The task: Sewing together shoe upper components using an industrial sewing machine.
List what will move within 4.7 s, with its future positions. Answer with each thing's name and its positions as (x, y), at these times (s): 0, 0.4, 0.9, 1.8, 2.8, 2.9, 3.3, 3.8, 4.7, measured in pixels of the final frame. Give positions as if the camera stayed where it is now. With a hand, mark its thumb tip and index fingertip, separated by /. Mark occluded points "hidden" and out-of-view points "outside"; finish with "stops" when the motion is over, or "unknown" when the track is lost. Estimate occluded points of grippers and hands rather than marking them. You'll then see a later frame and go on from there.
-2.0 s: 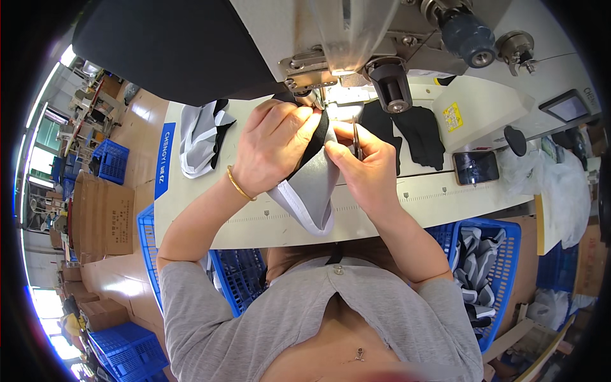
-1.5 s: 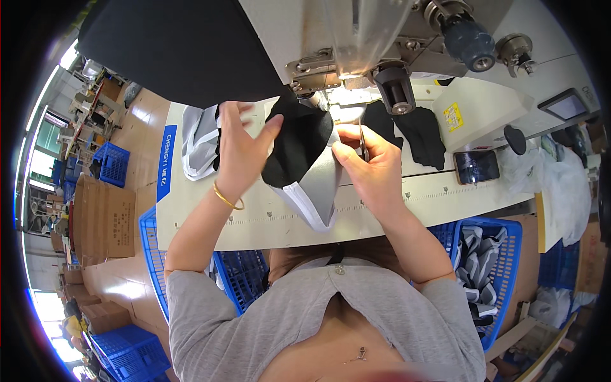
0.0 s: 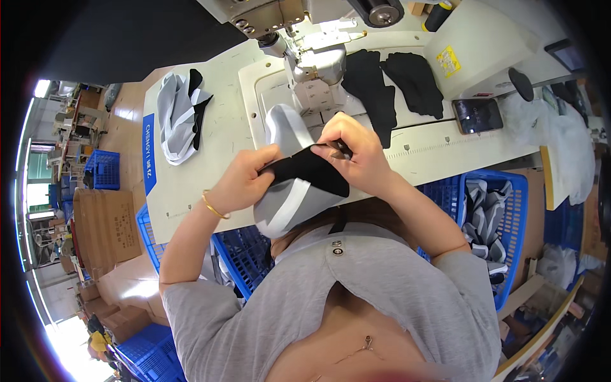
metal thread snips: (336, 148) (343, 148) (386, 85) (341, 167) (336, 139) (335, 139) (345, 143) (361, 135) (363, 137)
left hand: (268, 176)/(280, 171) (297, 150)/(292, 148) (289, 137)/(284, 139) (280, 146)/(286, 141) (286, 150)/(295, 148) (286, 150)/(295, 148) (301, 152)/(296, 152) (295, 156)/(291, 153) (294, 160)/(292, 152)
right hand: (315, 152)/(329, 143) (324, 146)/(337, 144) (385, 92)/(386, 82) (314, 180)/(306, 169) (316, 150)/(326, 145) (316, 151)/(326, 145) (320, 153)/(328, 147) (330, 148)/(335, 150) (332, 147)/(335, 149)

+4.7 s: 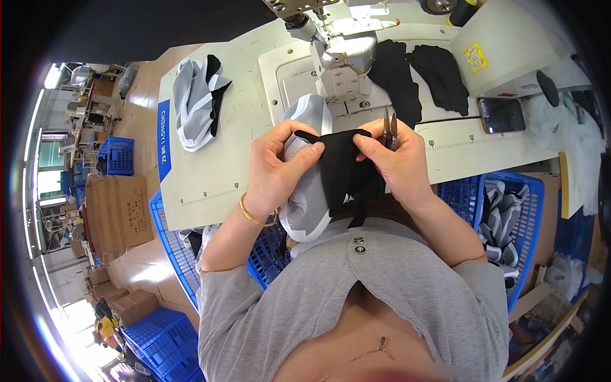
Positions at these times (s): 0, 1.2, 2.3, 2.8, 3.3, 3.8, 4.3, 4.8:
grey shoe upper with white trim and black lining: (323, 174) (314, 161) (314, 167) (315, 166) (317, 166) (284, 134) (287, 84) (290, 85)
metal thread snips: (390, 130) (379, 139) (372, 134) (384, 131) (390, 127) (371, 117) (382, 84) (380, 86)
left hand: (318, 149)/(316, 142) (301, 138)/(300, 146) (315, 148)/(308, 146) (312, 147)/(307, 144) (313, 146)/(308, 144) (300, 96)/(303, 85) (301, 44)/(301, 29) (275, 28)/(272, 13)
right hand: (358, 139)/(361, 140) (347, 145)/(359, 143) (340, 142)/(353, 142) (353, 140)/(356, 138) (356, 136)/(356, 132) (340, 126)/(343, 122) (343, 86)/(343, 86) (342, 84)/(341, 86)

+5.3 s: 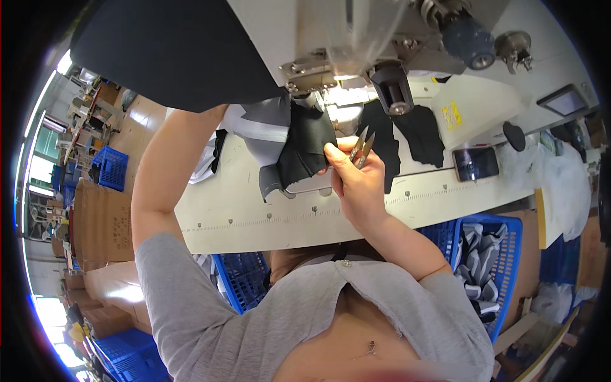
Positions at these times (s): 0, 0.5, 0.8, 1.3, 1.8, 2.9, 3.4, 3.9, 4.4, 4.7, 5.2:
grey shoe upper with white trim and black lining: (286, 141) (286, 138) (280, 134) (266, 120) (262, 120) (253, 115) (251, 113) (291, 118) (268, 134) (281, 187) (315, 221)
metal thread snips: (361, 149) (362, 147) (354, 148) (354, 148) (353, 151) (351, 146) (344, 148) (349, 151) (337, 160) (325, 176) (332, 179)
left hand: (264, 75)/(261, 60) (249, 65)/(245, 50) (224, 60)/(219, 48) (320, 165)/(322, 138) (315, 155)/(320, 134) (309, 144)/(318, 127) (308, 134)/(314, 116) (276, 112)/(281, 98) (273, 96)/(269, 86) (261, 177)/(264, 167) (297, 194)/(303, 162)
right hand: (330, 147)/(329, 149) (332, 146)/(331, 147) (323, 144)/(324, 145) (324, 147)/(322, 144) (327, 151)/(319, 144) (325, 150)/(318, 128) (317, 154)/(310, 124) (325, 155)/(317, 129) (316, 167)/(304, 145) (302, 169)/(305, 138) (312, 196)/(319, 181)

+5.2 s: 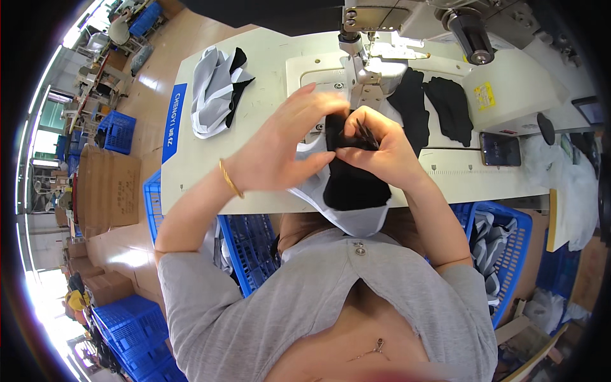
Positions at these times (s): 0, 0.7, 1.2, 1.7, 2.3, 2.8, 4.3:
grey shoe upper with white trim and black lining: (344, 181) (324, 181) (330, 180) (329, 185) (329, 188) (333, 188) (334, 178)
metal thread snips: (365, 138) (361, 169) (371, 163) (362, 190) (362, 176) (369, 176) (386, 168)
left hand: (326, 149)/(339, 113) (316, 159)/(321, 150) (312, 149)/(322, 146) (319, 156)/(320, 157) (320, 165)/(323, 157) (322, 161)/(322, 154) (348, 148)/(346, 129)
right hand: (341, 155)/(350, 140) (345, 173)/(354, 162) (346, 165)/(346, 163) (356, 184)/(336, 172) (341, 175)/(344, 164) (346, 175)/(352, 164) (360, 164)/(367, 161)

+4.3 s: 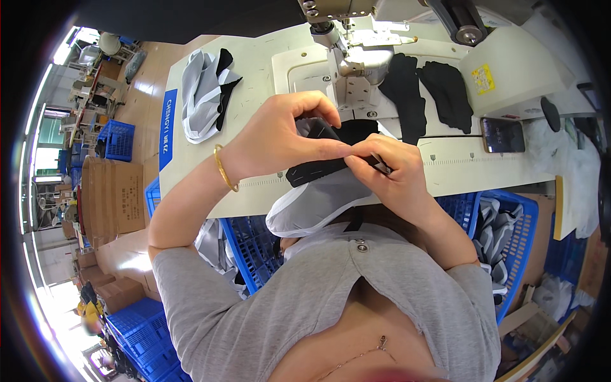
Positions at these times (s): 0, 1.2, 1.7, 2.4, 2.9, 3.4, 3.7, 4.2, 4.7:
grey shoe upper with white trim and black lining: (323, 180) (325, 180) (325, 179) (310, 141) (312, 138) (314, 136) (310, 134) (308, 131) (285, 127)
metal thread snips: (378, 164) (376, 169) (376, 167) (397, 99) (403, 92) (402, 91) (399, 93) (393, 94) (396, 100)
left hand: (335, 147)/(332, 126) (327, 140)/(326, 137) (324, 133)/(325, 130) (321, 57)/(328, 56) (320, 66)/(342, 49) (324, 51)/(323, 44) (324, 52)/(327, 45) (303, 70)/(302, 49) (346, 135)/(350, 99)
right hand: (350, 162)/(357, 158) (348, 166)/(356, 160) (348, 166)/(355, 160) (358, 101)/(357, 104) (361, 93)/(357, 94) (362, 92)/(358, 95) (361, 92)/(357, 96) (356, 93)/(354, 96) (360, 98)/(352, 99)

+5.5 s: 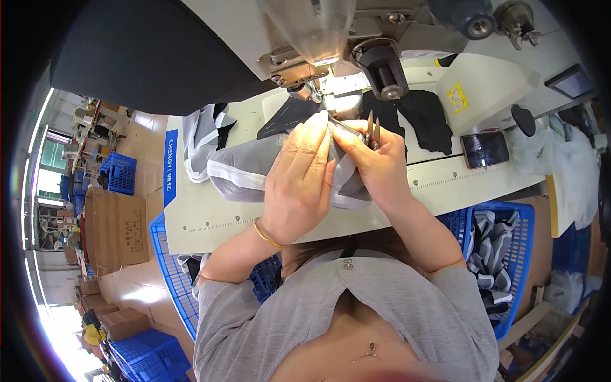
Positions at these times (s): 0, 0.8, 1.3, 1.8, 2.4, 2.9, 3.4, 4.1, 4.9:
grey shoe upper with white trim and black lining: (272, 158) (267, 147) (282, 151) (275, 180) (299, 211) (312, 199) (305, 214) (303, 222) (302, 225)
metal thread snips: (372, 133) (370, 125) (372, 131) (346, 175) (346, 183) (372, 174) (363, 208) (359, 192) (360, 204)
left hand: (329, 162)/(326, 133) (320, 149)/(316, 121) (319, 193)/(320, 183) (256, 168)/(248, 152) (315, 182)/(308, 148) (323, 183)/(328, 175) (315, 189)/(321, 189) (321, 200)/(318, 195) (319, 204)/(316, 200)
right hand: (340, 133)/(333, 131) (339, 125)/(331, 122) (341, 132)/(338, 134) (314, 201)/(311, 153) (332, 184)/(328, 174) (346, 183)/(341, 177) (356, 203)/(333, 198) (336, 198)/(339, 193) (344, 210)/(339, 199)

